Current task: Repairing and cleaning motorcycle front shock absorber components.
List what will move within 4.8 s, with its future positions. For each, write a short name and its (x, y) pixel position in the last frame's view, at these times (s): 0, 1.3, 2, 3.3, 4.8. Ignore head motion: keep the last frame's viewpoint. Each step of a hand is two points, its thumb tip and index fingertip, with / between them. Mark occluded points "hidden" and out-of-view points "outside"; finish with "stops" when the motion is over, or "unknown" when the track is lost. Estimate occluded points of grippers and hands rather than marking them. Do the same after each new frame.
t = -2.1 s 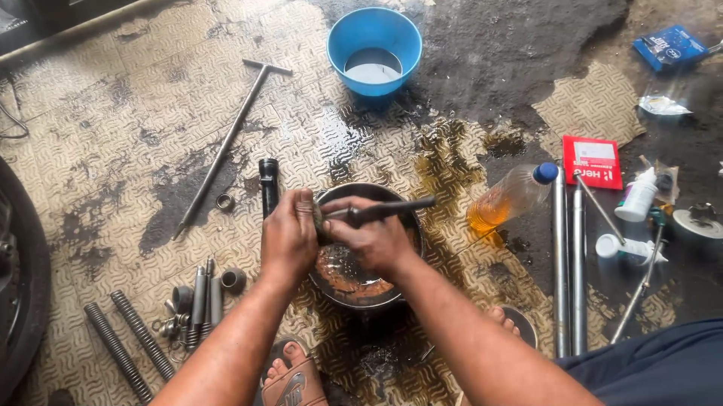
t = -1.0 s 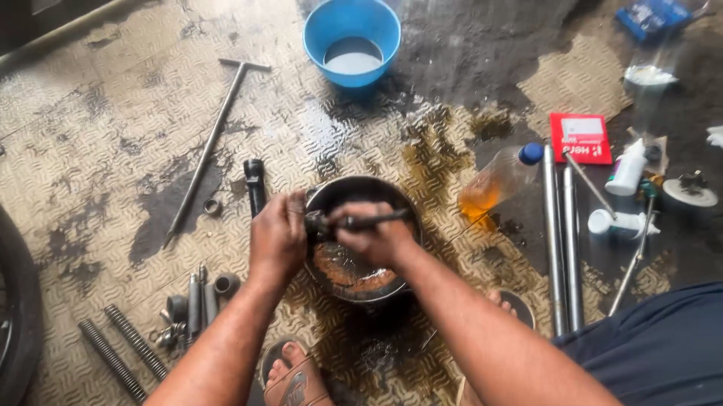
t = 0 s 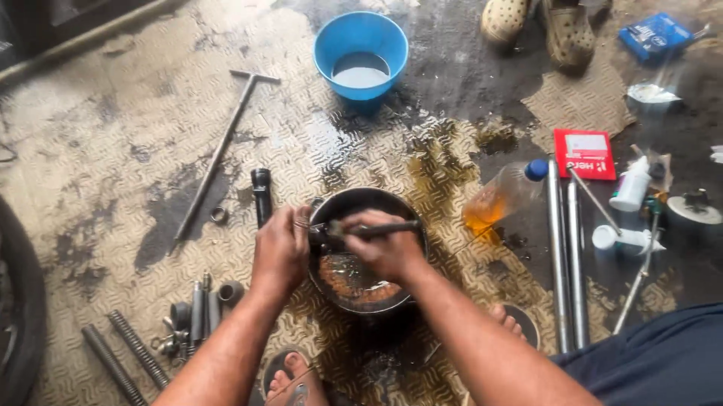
black fork outer tube: (320, 237) (329, 251) (318, 237) (335, 241) (319, 244)
black-handled cleaning brush: (373, 229) (372, 207) (352, 196) (383, 187) (360, 218)
left hand: (306, 206)/(303, 225) (296, 204)/(304, 222) (304, 208)/(305, 221) (312, 197)/(309, 208) (298, 195)/(309, 219)
right hand: (349, 239)/(345, 228) (352, 211)/(344, 210) (323, 207)/(325, 222) (354, 192)/(355, 184) (331, 228)/(326, 237)

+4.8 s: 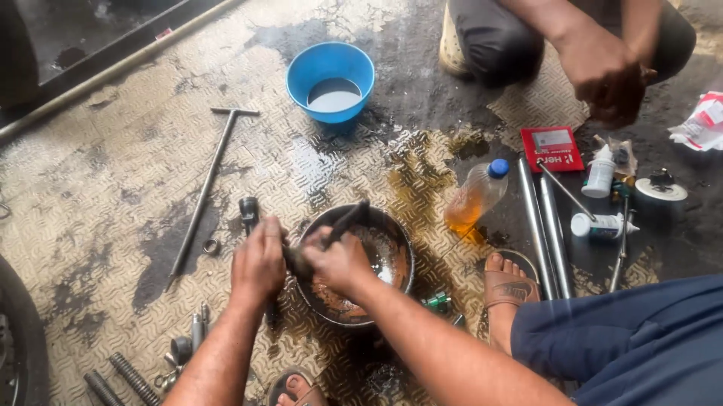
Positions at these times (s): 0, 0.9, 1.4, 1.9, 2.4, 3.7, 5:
black-handled cleaning brush: (333, 233) (340, 229) (362, 253) (361, 243) (331, 227) (314, 215) (352, 220)
left hand: (270, 218)/(284, 240) (274, 223)/(276, 224) (289, 226)/(280, 240) (260, 222)/(273, 233) (275, 221)/(288, 225) (277, 226)/(266, 206) (269, 221)/(289, 238)
right hand: (306, 246)/(302, 256) (308, 239)/(307, 239) (353, 255)/(354, 248) (347, 237)/(335, 242) (296, 235)/(297, 235) (295, 242)/(297, 239) (331, 233)/(336, 238)

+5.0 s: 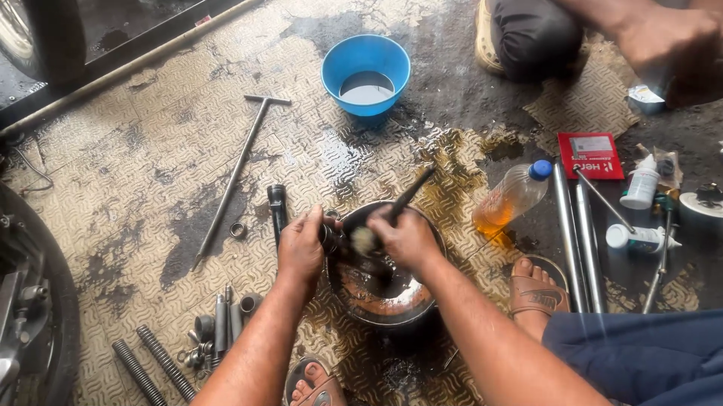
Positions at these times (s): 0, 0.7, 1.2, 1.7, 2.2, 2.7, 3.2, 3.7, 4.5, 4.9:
black fork outer tube: (345, 250) (324, 238) (345, 245) (347, 256) (327, 241) (347, 254) (339, 253) (336, 245) (355, 269) (338, 266)
black-handled cleaning brush: (394, 211) (373, 227) (384, 205) (411, 247) (352, 232) (382, 202) (388, 237) (392, 240) (405, 270) (397, 269)
left hand: (316, 206)/(334, 223) (306, 207)/(321, 230) (326, 205)/(329, 224) (316, 232)/(313, 230) (316, 212)/(314, 222) (321, 206)/(318, 196) (310, 208)/(324, 217) (316, 214)/(320, 219) (326, 235)/(328, 248) (303, 212)/(316, 232)
right hand: (373, 222)/(376, 228) (337, 238)/(334, 234) (355, 209)/(352, 205) (402, 245)/(416, 250) (340, 232)/(338, 234) (350, 213)/(345, 217) (357, 249)/(351, 244) (368, 245)/(365, 238) (392, 276)/(389, 271) (396, 262)/(404, 258)

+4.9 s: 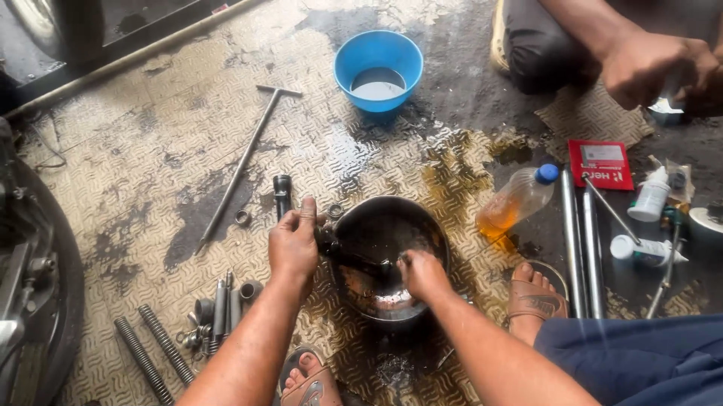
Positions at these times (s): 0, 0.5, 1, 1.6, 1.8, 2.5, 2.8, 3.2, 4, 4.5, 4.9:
black fork outer tube: (342, 255) (347, 234) (350, 228) (371, 213) (382, 224) (381, 222) (373, 225) (377, 225) (381, 231) (374, 223) (372, 224)
black-handled cleaning brush: (400, 264) (400, 237) (410, 217) (363, 163) (352, 171) (359, 166) (375, 242) (338, 163) (328, 200) (356, 140) (341, 215)
left hand: (311, 199)/(321, 220) (297, 192)/(319, 196) (369, 224)/(352, 199) (380, 198)/(379, 190) (398, 233)/(393, 208) (389, 227)/(394, 210) (393, 246)/(395, 235) (402, 227)/(397, 214) (391, 244)/(402, 221) (399, 235)/(384, 206) (401, 238)/(386, 216)
right hand: (399, 256)/(407, 253) (381, 239)/(378, 232) (399, 227)/(408, 234) (370, 182)/(380, 188) (371, 206)/(371, 207) (363, 216)/(365, 215) (395, 231)/(408, 222) (371, 229)/(376, 227) (375, 233)/(383, 225) (384, 166)/(385, 165) (378, 213)/(372, 198)

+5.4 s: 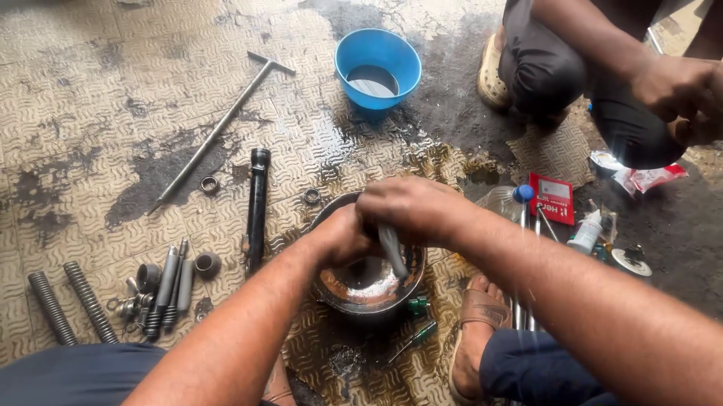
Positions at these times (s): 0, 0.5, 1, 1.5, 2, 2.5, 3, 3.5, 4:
black fork outer tube: (366, 237) (374, 223) (379, 229) (378, 230) (364, 229) (376, 232) (371, 229) (366, 219) (370, 215)
black-handled cleaning brush: (387, 239) (430, 168) (480, 170) (422, 190) (411, 262) (344, 280) stops
blue-capped plastic bottle of amber liquid: (497, 205) (497, 205) (497, 205) (497, 205) (497, 205) (497, 205) (496, 218) (510, 136) (604, 25)
left hand: (394, 255)/(393, 217) (399, 233)/(380, 207) (400, 245)/(382, 205) (398, 249)/(376, 201) (379, 216)/(359, 179) (392, 230)/(379, 204) (395, 236)/(384, 205) (391, 223)/(380, 196) (406, 206)/(400, 183)
right hand: (380, 223)/(374, 206) (395, 205)/(408, 218) (426, 185)/(425, 180) (394, 214)/(411, 220) (388, 271)/(402, 268) (470, 229)/(469, 201) (495, 208)/(501, 214) (511, 180)/(485, 172) (471, 157)/(481, 141)

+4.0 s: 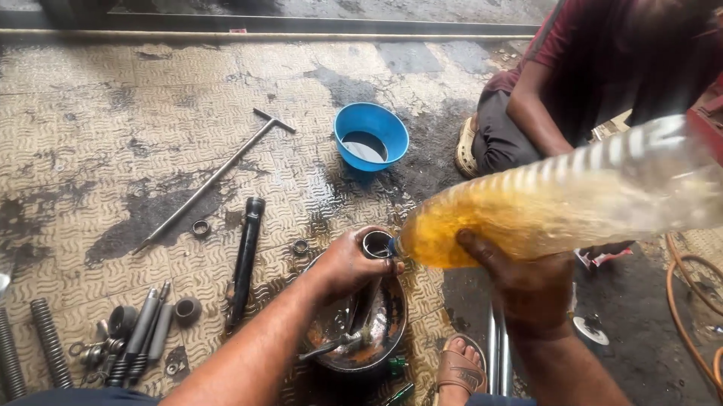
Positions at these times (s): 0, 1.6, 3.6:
black fork outer tube: (367, 276) (379, 297) (380, 297)
blue-capped plastic bottle of amber liquid: (554, 203) (606, 221) (621, 217)
left hand: (402, 271)/(397, 248) (400, 348)/(422, 308) (410, 322)/(403, 283)
right hand: (464, 237)/(474, 223) (489, 285)/(480, 267) (567, 233)/(566, 191)

